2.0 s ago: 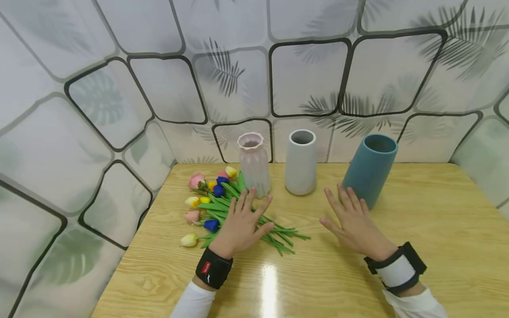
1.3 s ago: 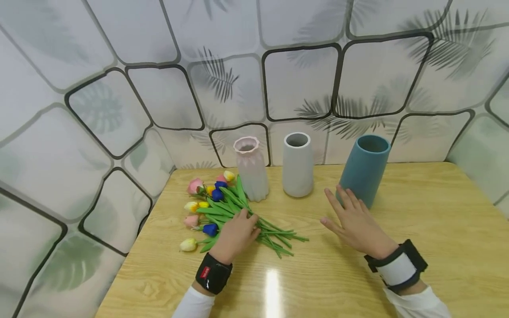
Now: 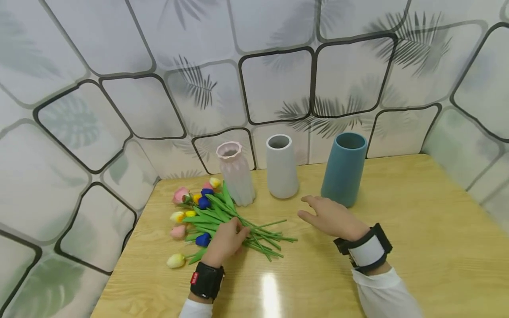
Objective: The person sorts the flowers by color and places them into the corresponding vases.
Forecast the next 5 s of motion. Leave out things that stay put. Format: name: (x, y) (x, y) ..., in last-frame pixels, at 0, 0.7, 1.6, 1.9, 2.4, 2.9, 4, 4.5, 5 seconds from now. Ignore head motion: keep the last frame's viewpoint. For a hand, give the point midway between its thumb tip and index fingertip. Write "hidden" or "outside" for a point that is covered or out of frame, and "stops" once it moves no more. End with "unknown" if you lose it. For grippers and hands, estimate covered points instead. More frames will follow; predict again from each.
blue tulip with white tag: (216, 236) (224, 229) (229, 225) (228, 223) (227, 220) (230, 208) (274, 201) (310, 184) (351, 157)
left hand: (246, 232) (238, 217) (247, 216) (250, 214) (252, 212) (261, 210) (303, 196) (338, 162) (353, 152)
right hand: (300, 206) (310, 209) (320, 209) (319, 210) (319, 210) (317, 210) (355, 173) (347, 174) (341, 175)

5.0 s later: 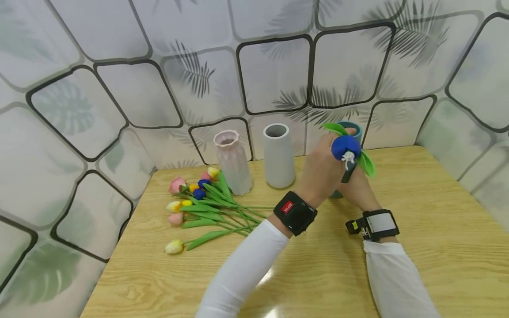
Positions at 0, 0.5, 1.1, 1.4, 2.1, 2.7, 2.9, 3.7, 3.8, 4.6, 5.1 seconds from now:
blue tulip with white tag: (347, 146) (357, 145) (357, 128) (355, 125) (346, 108) (336, 123) stops
left hand: (349, 140) (345, 142) (347, 135) (343, 132) (343, 130) (334, 140) (332, 148) (295, 185) (288, 191) (255, 204) (254, 186)
right hand: (337, 165) (345, 167) (344, 165) (343, 165) (342, 165) (343, 164) (343, 165) (340, 191) (339, 195) (326, 198) (314, 192)

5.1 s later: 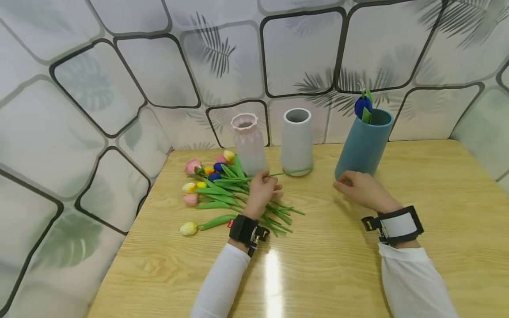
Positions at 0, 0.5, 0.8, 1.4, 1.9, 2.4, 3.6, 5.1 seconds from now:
blue tulip: (240, 179) (240, 182) (239, 182) (245, 178) (252, 167) (278, 179) (352, 122) (392, 112)
left hand: (270, 174) (266, 179) (262, 177) (273, 174) (288, 168) (308, 169) (382, 115) (379, 123)
right hand: (334, 184) (334, 184) (335, 184) (343, 183) (354, 184) (367, 183) (371, 172) (373, 171)

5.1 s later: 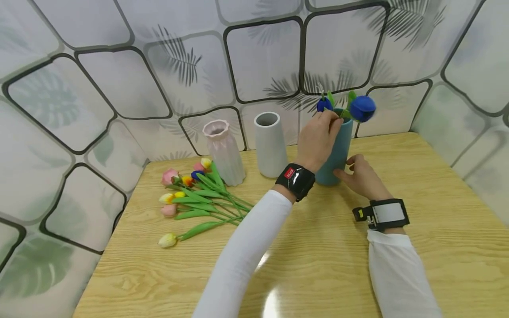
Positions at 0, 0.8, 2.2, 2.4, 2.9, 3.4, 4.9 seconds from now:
blue tulip: (351, 111) (339, 105) (329, 110) stops
left hand: (339, 122) (340, 125) (264, 183) (253, 185) (234, 201) (238, 200) (245, 185)
right hand: (341, 167) (341, 167) (331, 183) (332, 183) (332, 182) (331, 185) (315, 189)

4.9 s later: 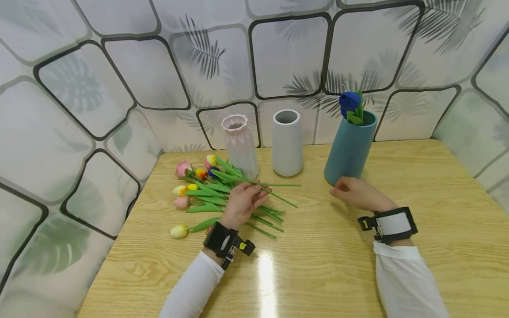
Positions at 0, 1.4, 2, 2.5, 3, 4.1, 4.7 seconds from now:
pale yellow tulip: (238, 176) (217, 148) (224, 94) (277, 75) (302, 92) (294, 106) (294, 106)
blue tulip: (231, 180) (228, 182) (228, 178) (229, 168) (228, 168) (237, 193) (237, 193)
left hand: (261, 182) (256, 145) (271, 105) (286, 108) (293, 118) (341, 181) (307, 213)
right hand: (331, 191) (308, 172) (301, 154) (296, 148) (297, 148) (300, 157) (301, 158)

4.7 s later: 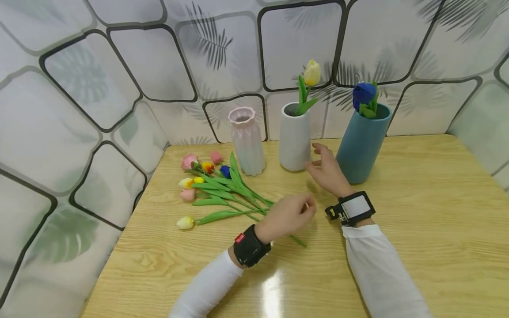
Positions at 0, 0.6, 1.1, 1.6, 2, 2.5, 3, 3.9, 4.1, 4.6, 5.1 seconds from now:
blue tulip: (246, 193) (244, 190) (252, 182) (253, 180) (254, 176) (255, 180) (254, 179) (246, 178) (244, 178) (245, 178) (261, 188)
left hand: (315, 209) (270, 211) (279, 189) (278, 185) (273, 188) (281, 187) (282, 187) (277, 184) (278, 184) (284, 183) (304, 177)
right hand: (310, 153) (311, 153) (313, 152) (314, 152) (315, 152) (318, 150) (323, 151) (338, 167) (353, 178) (369, 166) (370, 152)

